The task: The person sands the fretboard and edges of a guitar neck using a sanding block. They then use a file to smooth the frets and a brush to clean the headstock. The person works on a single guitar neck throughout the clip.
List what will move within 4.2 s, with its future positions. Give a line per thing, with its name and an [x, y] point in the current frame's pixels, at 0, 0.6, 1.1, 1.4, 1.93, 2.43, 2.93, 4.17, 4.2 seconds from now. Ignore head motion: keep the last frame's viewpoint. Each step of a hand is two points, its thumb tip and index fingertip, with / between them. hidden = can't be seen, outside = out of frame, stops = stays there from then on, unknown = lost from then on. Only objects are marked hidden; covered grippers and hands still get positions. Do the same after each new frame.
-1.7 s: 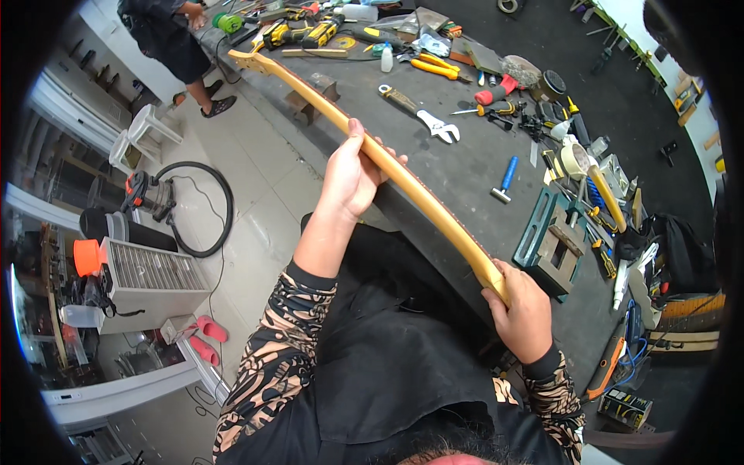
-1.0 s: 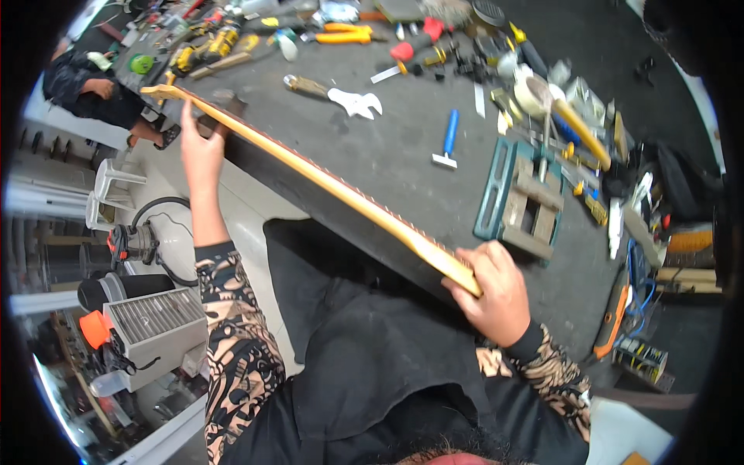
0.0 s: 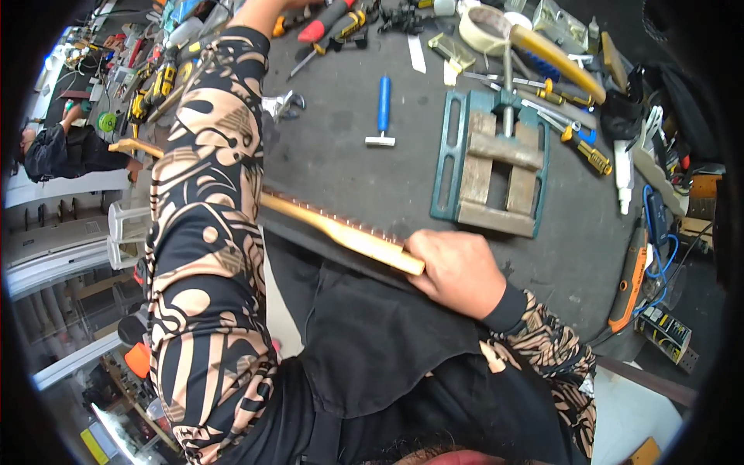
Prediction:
wooden guitar neck: [279, 203] [263, 193] [269, 190] [266, 193] [271, 196] [268, 191] [275, 192] [273, 190] [266, 190]
gray sanding sponge: [333, 68] [384, 267] [366, 256] [405, 280] [407, 286] [388, 286] [370, 273] [205, 215] [198, 211]
left hand: outside [373, 304]/[388, 252] [365, 298]/[381, 257] [378, 309]/[394, 263] [391, 319]/[404, 278] [380, 315]/[385, 270] [356, 303]/[360, 257] [209, 250]/[209, 205] [195, 244]/[195, 200]
right hand: [410, 270]/[422, 255] [414, 266]/[418, 244] [424, 264]/[415, 239] [426, 265]/[418, 241] [424, 268]/[415, 246] [420, 265]/[417, 243] stops

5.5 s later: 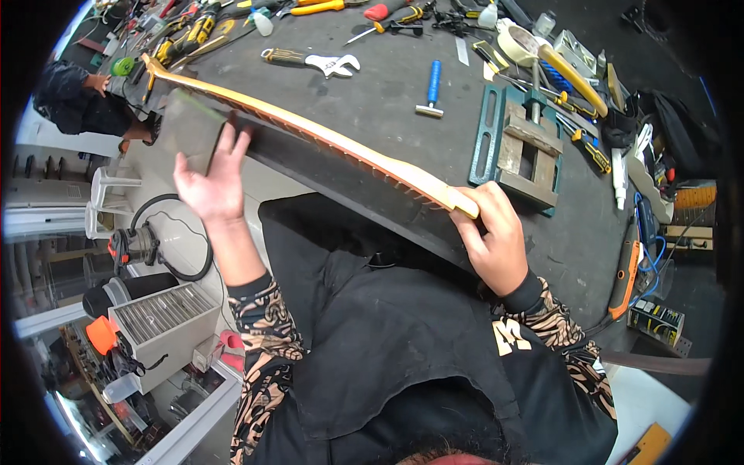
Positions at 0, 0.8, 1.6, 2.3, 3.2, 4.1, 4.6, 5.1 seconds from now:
wooden guitar neck: [312, 131] [321, 139] [324, 140] [326, 143] stops
gray sanding sponge: [192, 130] [399, 248] [414, 240] [450, 255] [439, 265] [436, 271] [449, 269] [480, 267]
left hand: [176, 153]/[188, 119] [412, 274]/[453, 225] [423, 267]/[447, 205] [431, 267]/[456, 207] [422, 275]/[452, 222] [423, 274]/[442, 221] [435, 269]/[452, 220] [458, 279]/[474, 229]

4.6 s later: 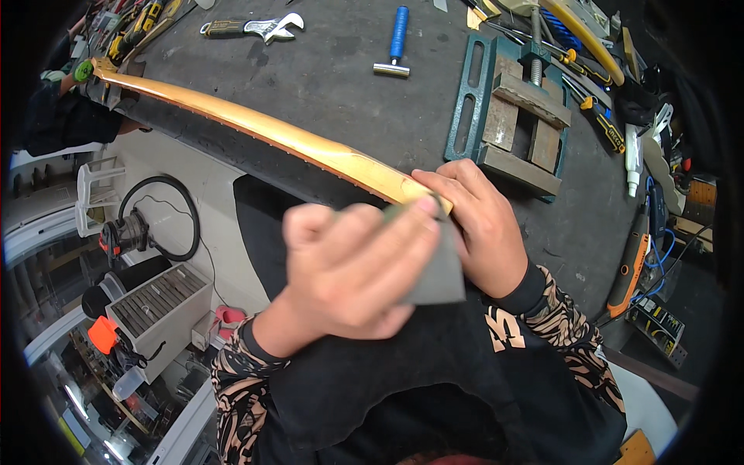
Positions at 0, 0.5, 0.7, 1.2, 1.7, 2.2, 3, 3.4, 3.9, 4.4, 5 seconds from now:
wooden guitar neck: [267, 129] [265, 128] [270, 122] [260, 111] [274, 114] [260, 113] [231, 95] [207, 100] [217, 102] [218, 99] [212, 98]
gray sanding sponge: [427, 256] [463, 255] [463, 278] [457, 277] hidden hidden outside stops
left hand: [396, 277]/[416, 217] [426, 286]/[447, 227] [431, 307]/[457, 250] [415, 304]/[448, 266] [241, 15]/outside [373, 203]/[369, 130] [392, 225]/[390, 158] [187, 99]/[177, 71] [116, 71]/[115, 64] [121, 71]/[114, 67] [133, 74]/[121, 71]

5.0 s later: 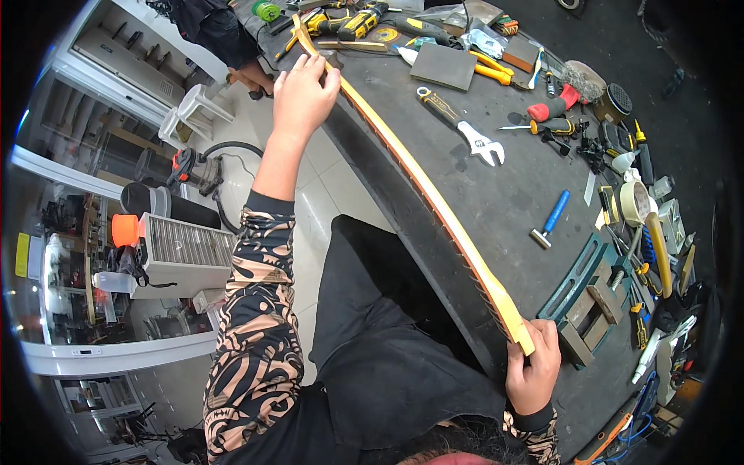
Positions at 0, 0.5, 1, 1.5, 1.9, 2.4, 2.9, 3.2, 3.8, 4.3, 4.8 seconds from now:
wooden guitar neck: [409, 166] [416, 174] [215, 253] [233, 276] [237, 274] [237, 289] [254, 285] [228, 278] [218, 286] [201, 283] [196, 301]
left hand: [333, 71]/[319, 56] [321, 67]/[346, 73] [105, 240]/[129, 222] [147, 334]/[146, 315] [165, 337]/[139, 320] [168, 340]/[136, 325] [194, 328]/[152, 302] [132, 313]/[128, 284] [127, 322]/[133, 288] [132, 325]/[131, 295] [138, 342]/[127, 314]
right hand: [513, 346]/[520, 319] [521, 345]/[522, 316] [532, 304]/[525, 280] [529, 191]/[527, 171] [531, 185]/[529, 166] [527, 187]/[524, 170] [522, 199]/[517, 178] [511, 200]/[503, 175] [510, 202]/[489, 214] [512, 194]/[498, 224] [509, 204]/[506, 199]

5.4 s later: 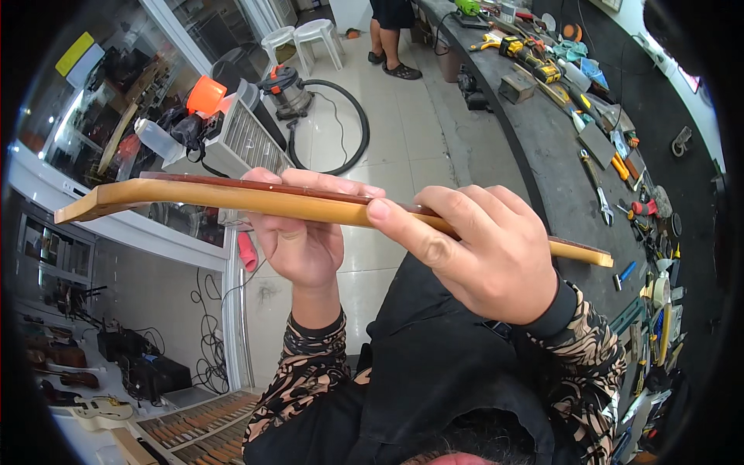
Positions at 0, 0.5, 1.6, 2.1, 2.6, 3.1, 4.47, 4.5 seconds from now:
wooden guitar neck: [355, 209] [403, 204] [559, 253] [565, 270] [550, 272] stops
left hand: [264, 217]/[278, 173] [252, 182]/[287, 133] [554, 150]/[555, 167] [544, 157]/[533, 172] [555, 366]/[596, 341] [524, 199]/[534, 173] [421, 262]/[418, 268] [420, 261]/[417, 267]
right hand: [441, 241]/[386, 205] [542, 256]/[539, 220] [566, 382]/[598, 364] [575, 328]/[594, 298] [490, 318]/[490, 301] [522, 334]/[517, 323] [522, 247]/[516, 233] [522, 248]/[517, 234]

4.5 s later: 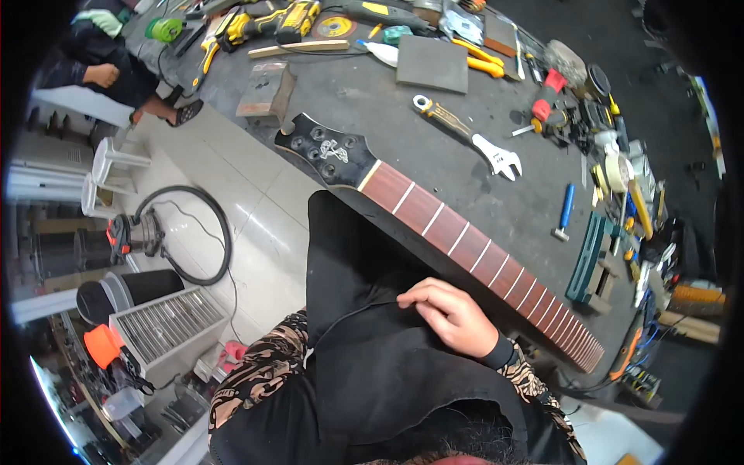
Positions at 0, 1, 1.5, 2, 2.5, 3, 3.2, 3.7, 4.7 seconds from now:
small steel anvil block: [266, 94] [290, 42] [571, 113] [487, 39] [442, 24] stops
blue and white toothbrush: [518, 56] [518, 56] [518, 56] [518, 56] [518, 56] [520, 30] [507, 28] [416, 22] [594, 165]
left hand: [350, 284]/[352, 285] [272, 49]/[263, 30] [564, 111]/[555, 77] [475, 52]/[467, 21] [495, 46]/[500, 37] [527, 58]/[524, 44] [535, 50]/[530, 34] [390, 58]/[398, 41] outside
right hand: [419, 306]/[403, 299] [536, 350]/[534, 342] [543, 337]/[548, 334] [540, 322]/[546, 320] [543, 320]/[552, 318] [542, 324]/[550, 319] [542, 324]/[550, 319] [546, 302]/[552, 286] [590, 193]/[582, 190]

